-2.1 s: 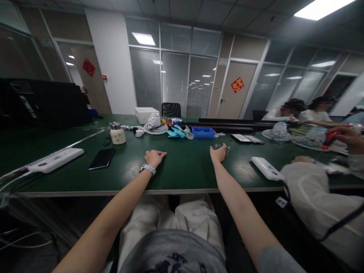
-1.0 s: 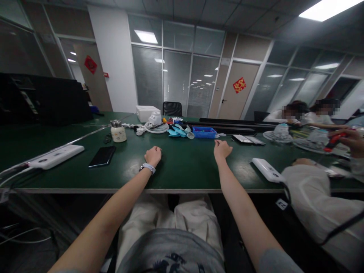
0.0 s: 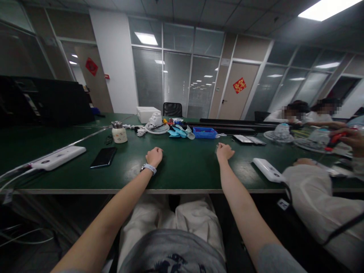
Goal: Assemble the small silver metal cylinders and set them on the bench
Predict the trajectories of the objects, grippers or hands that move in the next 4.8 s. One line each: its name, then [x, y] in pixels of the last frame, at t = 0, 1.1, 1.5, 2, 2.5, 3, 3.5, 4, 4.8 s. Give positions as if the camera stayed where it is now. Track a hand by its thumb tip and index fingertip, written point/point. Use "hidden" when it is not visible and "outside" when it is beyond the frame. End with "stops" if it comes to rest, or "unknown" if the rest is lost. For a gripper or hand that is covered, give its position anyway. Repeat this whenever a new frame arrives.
small silver metal cylinder: hidden [215, 142] [177, 152] [177, 153] [178, 153] [206, 142] [231, 150] stops
left hand: [159, 150]/[162, 151] [162, 149]/[163, 150] [172, 148]/[171, 147] [174, 149]/[174, 148] [168, 154]/[165, 154] [167, 154]/[165, 154] [151, 148]/[153, 146] [153, 148]/[155, 148] [154, 148]/[156, 148]
right hand: [221, 144]/[220, 145] [210, 141]/[216, 137] [172, 155]/[175, 149] [173, 157]/[174, 151] [174, 157]/[177, 150] [202, 143]/[207, 137] [228, 151]/[234, 148] [225, 145]/[233, 140] [162, 161]/[162, 155]

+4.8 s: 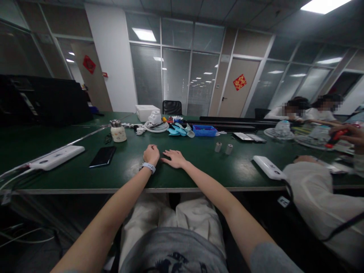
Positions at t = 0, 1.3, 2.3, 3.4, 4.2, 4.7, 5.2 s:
small silver metal cylinder: [218, 147] [218, 147] [218, 147] [218, 147] [203, 147] [170, 151] [171, 152]
left hand: [154, 147]/[156, 147] [155, 147]/[157, 147] [155, 147]/[157, 147] [156, 147]/[158, 147] [157, 147]/[159, 148] [169, 146]/[169, 146] [172, 146]/[171, 146]
right hand: [162, 160]/[162, 153] [224, 147]/[230, 141] [225, 147]/[229, 142] [212, 148]/[214, 144] [196, 154]/[198, 148] [167, 160]/[166, 157] [168, 159]/[166, 156]

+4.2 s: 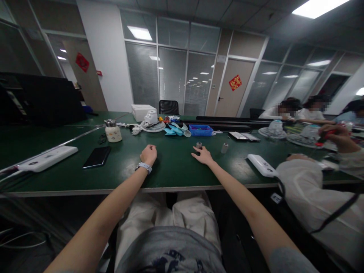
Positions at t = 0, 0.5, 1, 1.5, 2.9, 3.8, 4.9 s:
small silver metal cylinder: [199, 146] [166, 151] [167, 152] [169, 151] [212, 145] stops
left hand: [153, 147]/[155, 148] [165, 145]/[165, 146] [168, 146]/[167, 146] [162, 148]/[159, 149] [161, 148]/[158, 148] [150, 147]/[154, 148] [153, 148]/[156, 149]
right hand: [192, 153]/[194, 147] [163, 160]/[163, 156] [164, 159]/[163, 156] [168, 158]/[165, 156] [208, 146]/[212, 142] [161, 154]/[165, 150] [219, 140]/[218, 141]

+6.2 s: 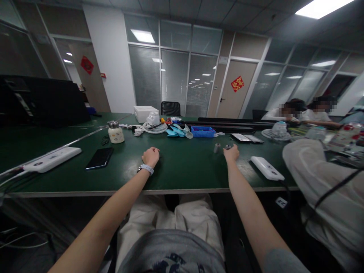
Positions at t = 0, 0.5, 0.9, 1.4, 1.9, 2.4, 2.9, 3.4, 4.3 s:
small silver metal cylinder: [228, 149] [209, 140] [171, 148] [167, 151] [171, 149] [230, 147] [228, 151] stops
left hand: [155, 150]/[159, 151] [158, 149]/[161, 150] [168, 147]/[168, 146] [161, 143]/[161, 144] [163, 152]/[160, 153] [163, 152]/[160, 153] [147, 144]/[149, 145] [142, 145]/[147, 147] [143, 143]/[150, 148]
right hand: [224, 149]/[234, 145] [203, 142]/[210, 135] [165, 154]/[167, 142] [163, 156]/[166, 148] [168, 152]/[171, 147] [226, 146]/[232, 145] [227, 146]/[240, 144] [162, 156]/[166, 152] [231, 145]/[232, 146]

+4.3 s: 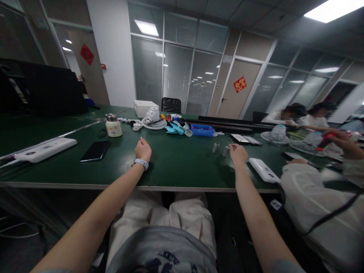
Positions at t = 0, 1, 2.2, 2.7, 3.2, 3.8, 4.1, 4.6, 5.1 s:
small silver metal cylinder: [216, 147] [216, 147] [167, 149] [166, 149] [168, 149] [173, 146] [179, 144] stops
left hand: [141, 138]/[148, 144] [143, 138]/[149, 144] [167, 144]/[166, 144] [162, 141]/[160, 142] [161, 148]/[158, 149] [156, 141]/[155, 146] stops
right hand: [231, 146]/[231, 146] [229, 144]/[232, 139] [161, 153]/[164, 147] [161, 154]/[165, 148] [164, 154]/[168, 148] [170, 146]/[171, 147] [179, 141]/[177, 144] [184, 139]/[180, 143] [179, 140]/[179, 141]

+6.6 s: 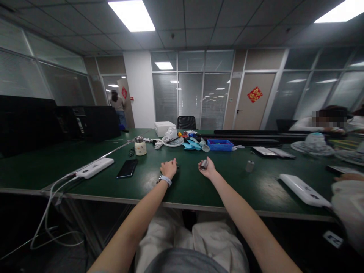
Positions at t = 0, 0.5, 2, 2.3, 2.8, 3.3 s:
small silver metal cylinder: [204, 164] [202, 164] [204, 164] [204, 163] [202, 163] [229, 158]
right hand: [207, 157]/[204, 160] [207, 157]/[201, 159] [203, 158]/[203, 160] [204, 158]/[203, 160] [203, 159]/[202, 158] [225, 158]/[230, 154]

